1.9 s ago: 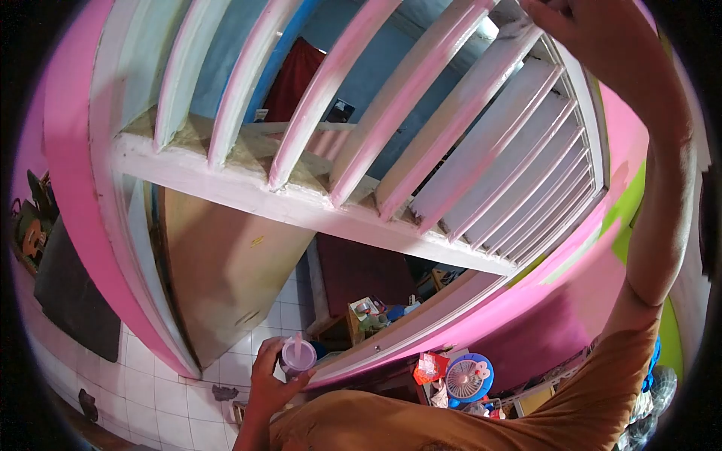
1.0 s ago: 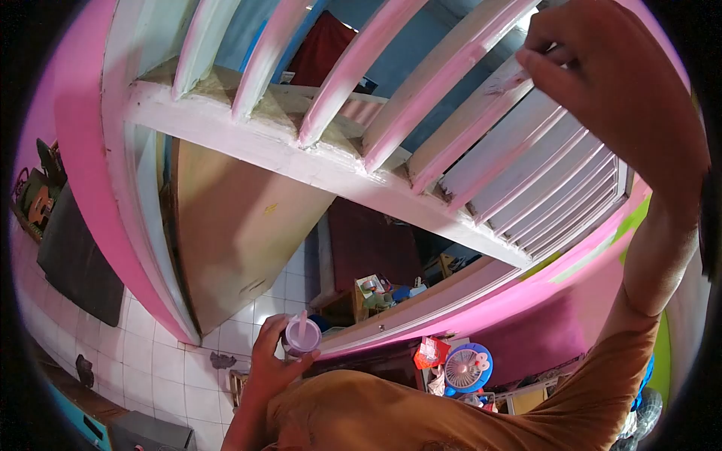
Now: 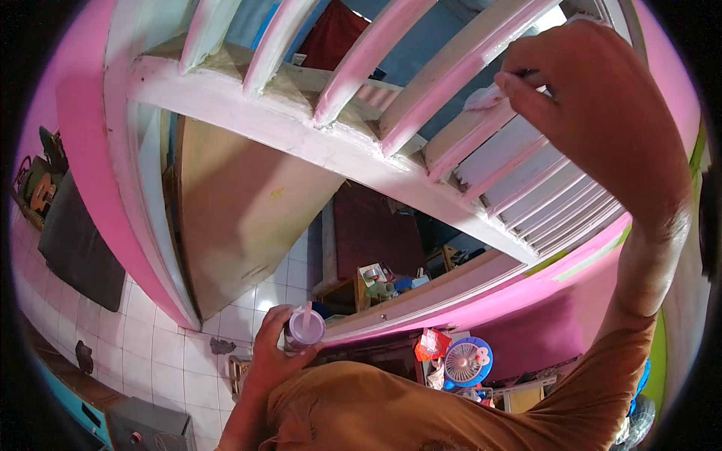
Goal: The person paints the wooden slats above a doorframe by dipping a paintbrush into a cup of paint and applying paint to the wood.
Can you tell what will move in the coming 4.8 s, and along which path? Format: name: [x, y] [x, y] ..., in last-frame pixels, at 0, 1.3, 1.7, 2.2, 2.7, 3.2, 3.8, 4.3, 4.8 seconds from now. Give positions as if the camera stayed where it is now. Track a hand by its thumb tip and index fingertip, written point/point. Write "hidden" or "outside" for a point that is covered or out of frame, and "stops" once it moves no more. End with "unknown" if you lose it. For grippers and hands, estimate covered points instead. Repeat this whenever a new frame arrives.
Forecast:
paint-covered paintbrush: [504, 88] [437, 137] [450, 152] [475, 111] [506, 135] [506, 98] [499, 95] [511, 79] [547, 104]
right hand: [516, 73]/[529, 68] [466, 139]/[480, 135] [473, 147]/[492, 143] [495, 115]/[503, 105] [525, 122]/[527, 111] [529, 101]/[534, 97] [513, 95]/[514, 83] [535, 82]/[538, 73] [567, 97]/[565, 83]

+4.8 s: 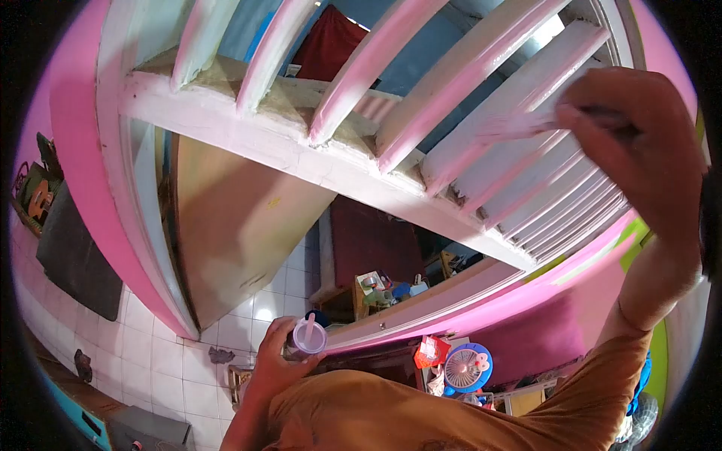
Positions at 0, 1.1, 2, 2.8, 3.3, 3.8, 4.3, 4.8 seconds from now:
small cup of paint with stirring stick: [307, 338] [309, 339] [314, 338] [322, 342] [321, 345] [324, 340] [341, 324] [358, 315]
paint-covered paintbrush: [547, 121] [609, 25] [490, 278] [368, 301] [369, 300] [386, 297] [413, 303] [429, 314]
left hand: [321, 356]/[298, 321] [321, 356]/[300, 323] [327, 354]/[305, 324] [338, 352]/[311, 332] [338, 353]/[309, 333] [340, 351]/[316, 328] [354, 338]/[332, 308] [367, 332]/[353, 299]
right hand: [568, 113]/[566, 98] [608, 44]/[600, 30] [508, 297]/[511, 276] [392, 309]/[381, 296] [394, 299]/[386, 296] [404, 297]/[397, 296] [427, 309]/[419, 306] [442, 320]/[433, 316]

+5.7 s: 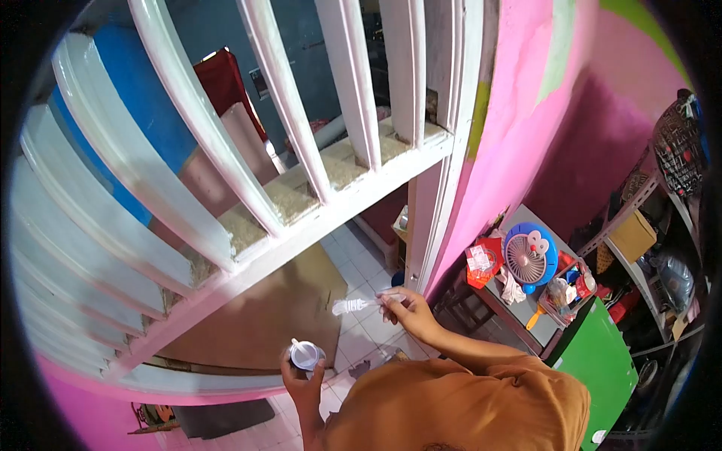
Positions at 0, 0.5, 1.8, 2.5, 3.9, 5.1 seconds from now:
small cup of paint with stirring stick: [305, 356] [315, 351] [322, 348] [306, 362] [292, 391] [307, 364]
paint-covered paintbrush: [368, 302] [376, 300] [385, 295] [346, 309] [308, 347] [333, 335]
left hand: [323, 363]/[292, 347] [332, 358]/[304, 342] [340, 354]/[310, 338] [323, 367]/[292, 356] [310, 392]/[278, 386] [323, 371]/[296, 357]
right hand: [385, 298]/[377, 297] [395, 296]/[387, 295] [408, 290]/[401, 290] [370, 302]/[362, 300] [329, 336]/[320, 330] [359, 329]/[349, 324]

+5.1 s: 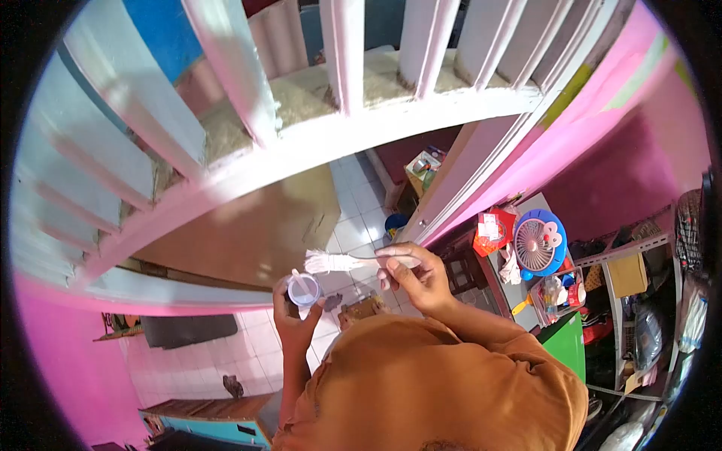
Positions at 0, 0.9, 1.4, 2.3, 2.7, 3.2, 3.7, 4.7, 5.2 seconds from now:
small cup of paint with stirring stick: [303, 290] [310, 288] [303, 293] [298, 292] [285, 302] [278, 306] [264, 300] [236, 313] [124, 341]
paint-covered paintbrush: [355, 263] [369, 260] [361, 264] [335, 270] [293, 298] [284, 292] [292, 271] [263, 280] [134, 260]
left hand: [321, 301]/[293, 279] [328, 299]/[299, 275] [322, 302]/[290, 279] [316, 303]/[282, 281] [307, 310]/[272, 289] [302, 313]/[265, 292] [284, 309]/[249, 292] [259, 325]/[217, 301] [143, 361]/[104, 310]
right hand: [390, 263]/[378, 254] [397, 263]/[387, 254] [386, 265]/[376, 255] [364, 264]/[356, 255] [307, 291]/[299, 285] [292, 280]/[286, 275] [319, 246]/[308, 251] [306, 249]/[295, 258] [173, 220]/[160, 220]

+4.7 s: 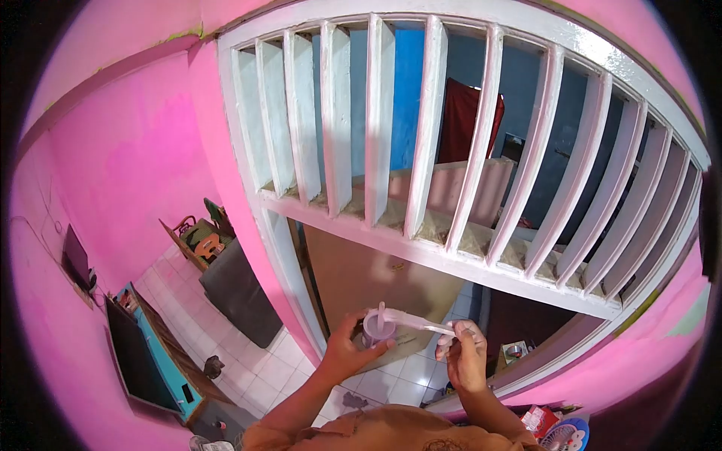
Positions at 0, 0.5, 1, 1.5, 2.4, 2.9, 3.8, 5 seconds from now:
small cup of paint with stirring stick: [379, 328] [360, 271] [341, 260] [320, 296] [327, 326] [327, 331] hidden [304, 284]
paint-covered paintbrush: [421, 324] [441, 256] [435, 49] [401, 19] [378, 42] [371, 99] [310, 61] [309, 260]
left hand: [389, 345]/[371, 313] [374, 290]/[356, 248] [356, 270]/[341, 233] [331, 310]/[318, 277] [338, 342]/[325, 309] [338, 348]/[323, 316] unknown
right hand: [460, 325]/[448, 325] [489, 262]/[474, 257] [483, 60]/[473, 52] [434, 40]/[435, 20] [427, 83]/[397, 56] [421, 136]/[385, 119] [356, 78]/[323, 65] [320, 251]/[323, 246]

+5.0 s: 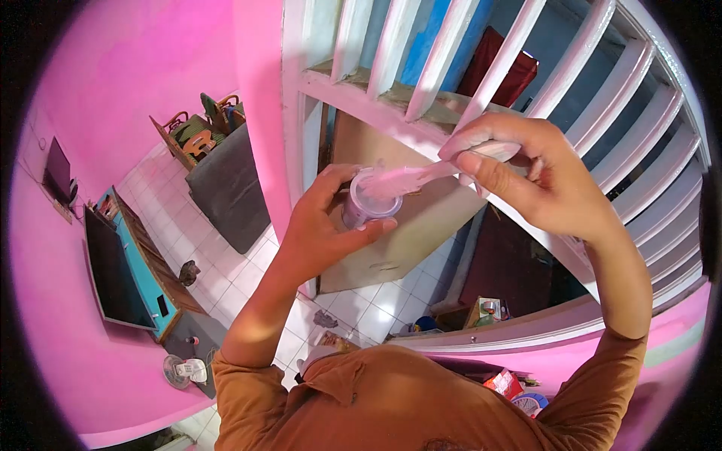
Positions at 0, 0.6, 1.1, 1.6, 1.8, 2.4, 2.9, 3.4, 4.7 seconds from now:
small cup of paint with stirring stick: [373, 198] [374, 183] [399, 118] [428, 33] [441, 15] [397, 53] [351, 158] [337, 205] [346, 210]
paint-covered paintbrush: [434, 171] [441, 143] [492, 85] [530, 11] outside outside hidden [459, 88] [494, 11]
left hand: [386, 227]/[370, 172] [390, 209]/[370, 157] [424, 128]/[399, 89] [460, 32]/[424, 15] [477, 15]/[438, 3] [424, 51]/[396, 34] [372, 175]/[346, 129] [355, 227]/[334, 182] [361, 229]/[343, 187]
right hand: [466, 164]/[457, 157] [480, 124]/[465, 122] [534, 86]/[516, 79] [576, 22]/[554, 16] outside [548, 49]/[540, 13] unknown

